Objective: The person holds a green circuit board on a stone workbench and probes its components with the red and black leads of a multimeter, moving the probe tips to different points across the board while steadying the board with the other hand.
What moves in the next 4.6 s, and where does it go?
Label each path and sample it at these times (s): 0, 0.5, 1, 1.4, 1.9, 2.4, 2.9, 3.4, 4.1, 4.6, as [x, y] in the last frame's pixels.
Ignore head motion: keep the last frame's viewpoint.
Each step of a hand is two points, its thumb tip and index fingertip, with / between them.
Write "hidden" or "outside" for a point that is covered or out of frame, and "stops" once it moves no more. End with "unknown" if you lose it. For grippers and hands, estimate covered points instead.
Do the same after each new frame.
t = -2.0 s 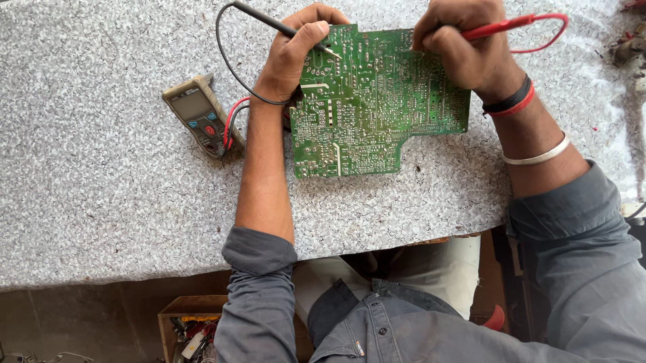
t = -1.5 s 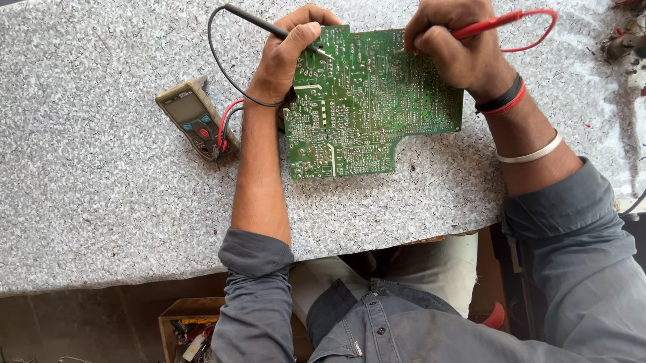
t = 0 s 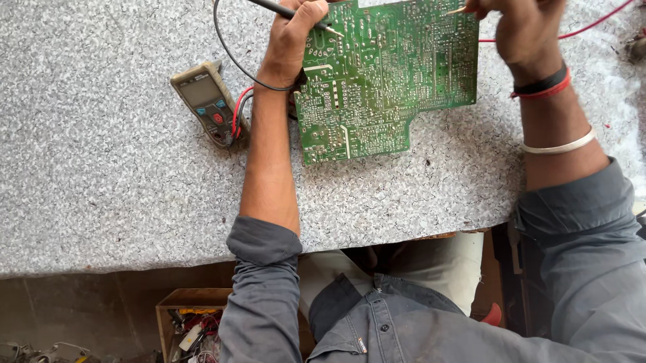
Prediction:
red multimeter probe: hidden [505, 12] [484, 9] [468, 6] [468, 4] [467, 5] [467, 1] [481, 0] outside [474, 2]
left hand: [319, 4]/[315, 23] [320, 7]/[341, 7] [319, 9]/[338, 9] [319, 11]/[340, 9] stops

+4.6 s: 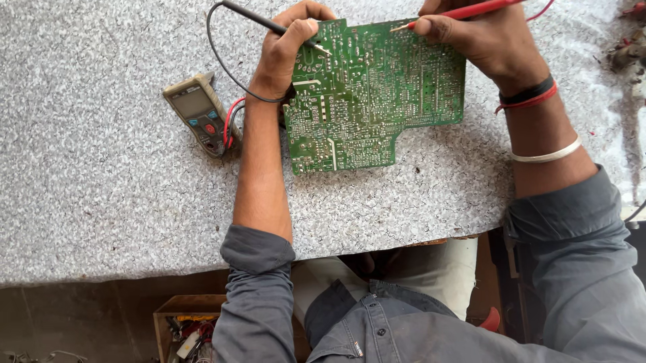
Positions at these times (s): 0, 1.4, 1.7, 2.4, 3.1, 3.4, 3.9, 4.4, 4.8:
green circuit board: [371, 92] [370, 92] [369, 91] [368, 92] [369, 89] [373, 88] [373, 90] [367, 92] [359, 96]
red multimeter probe: [459, 13] [469, 12] [466, 13] [466, 10] outside outside outside outside outside
left hand: [311, 27]/[331, 25] [312, 19]/[332, 23] [314, 14]/[334, 24] [315, 11]/[334, 22] [315, 9]/[335, 21] [318, 7]/[338, 19] [317, 7]/[336, 18] [312, 9]/[332, 21] [304, 10]/[323, 24]
right hand: [424, 26]/[428, 33] [445, 21]/[437, 32] [444, 21]/[436, 31] [438, 22]/[432, 32] outside outside outside outside outside

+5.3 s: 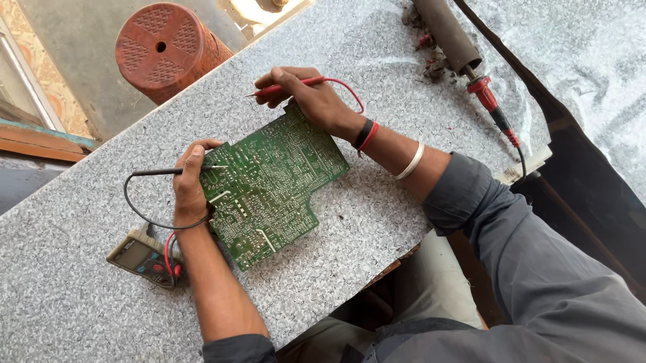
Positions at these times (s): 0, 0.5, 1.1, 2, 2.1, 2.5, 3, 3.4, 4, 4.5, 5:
green circuit board: [273, 185] [275, 182] [281, 179] [282, 175] [281, 175] [280, 176] [280, 179] [279, 185] [279, 178] [281, 174] [283, 172]
red multimeter probe: [286, 87] [291, 78] [291, 83] [309, 103] [311, 101] [309, 101] [307, 104] [303, 107] [305, 104] [309, 99] [310, 97]
black multimeter probe: [179, 171] [180, 169] [186, 166] [188, 164] [187, 164] [186, 165] [185, 164] [181, 168] [187, 164] [189, 160] [190, 159]
left hand: [198, 147]/[218, 146] [199, 146]/[221, 145] [205, 144]/[226, 143] [209, 142]/[228, 141] [209, 142]/[228, 141] [208, 142]/[228, 141] [204, 144]/[226, 143] [204, 145]/[223, 143] [206, 143]/[226, 142] [210, 138]/[230, 138] [210, 137]/[231, 137]
right hand: [276, 71]/[258, 87] [286, 59]/[267, 80] [283, 67]/[267, 81] [287, 115]/[282, 120] [293, 115]/[287, 122] [293, 114]/[286, 123] [290, 118]/[283, 125] [286, 121]/[281, 129] [289, 118]/[286, 124] [293, 112]/[286, 120] [294, 111]/[288, 118]

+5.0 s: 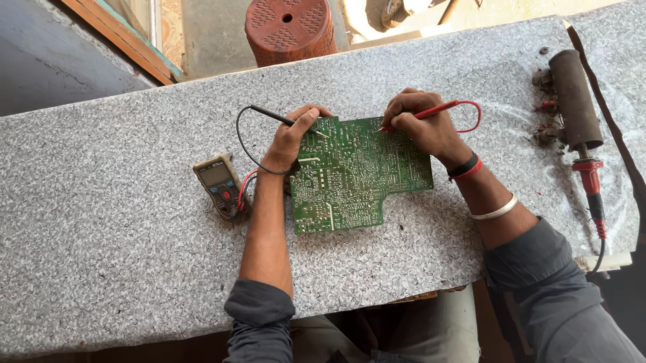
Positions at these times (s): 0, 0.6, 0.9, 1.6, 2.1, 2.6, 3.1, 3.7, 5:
red multimeter probe: [420, 115] [418, 117] [418, 117] [418, 117] [426, 100] [404, 130] [405, 129] [413, 103] [387, 132]
left hand: [315, 111]/[330, 119] [314, 113]/[330, 120] [315, 111]/[329, 120] [315, 112]/[330, 119] [315, 111]/[328, 118] [314, 112]/[330, 118] [317, 115]/[330, 119] [320, 122]/[329, 119] [324, 122]/[332, 118]
right hand: [400, 120]/[389, 125] [399, 122]/[388, 125] [399, 121]/[388, 125] [400, 120]/[389, 126] [405, 88]/[398, 73] [382, 131]/[373, 130] [381, 130]/[373, 129] [398, 99]/[399, 58] [363, 131]/[359, 116]

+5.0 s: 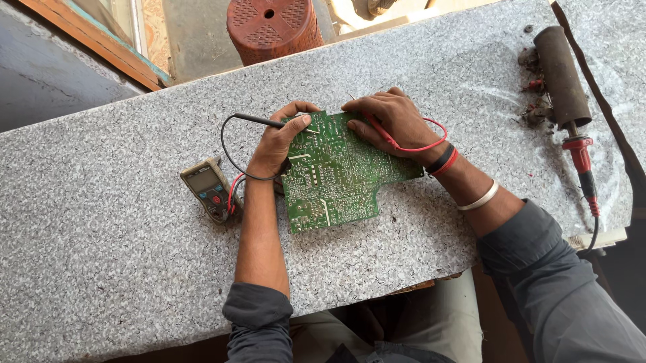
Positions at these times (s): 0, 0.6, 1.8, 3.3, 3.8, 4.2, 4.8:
red multimeter probe: [374, 123] [374, 125] [374, 125] [386, 111] [379, 123] [381, 119] [383, 125]
right hand: [350, 124]/[345, 109] [351, 123]/[347, 110] [351, 126]/[345, 111] [356, 119]/[356, 82] [354, 124]/[351, 107] [359, 116]/[354, 97] [357, 122]/[354, 101]

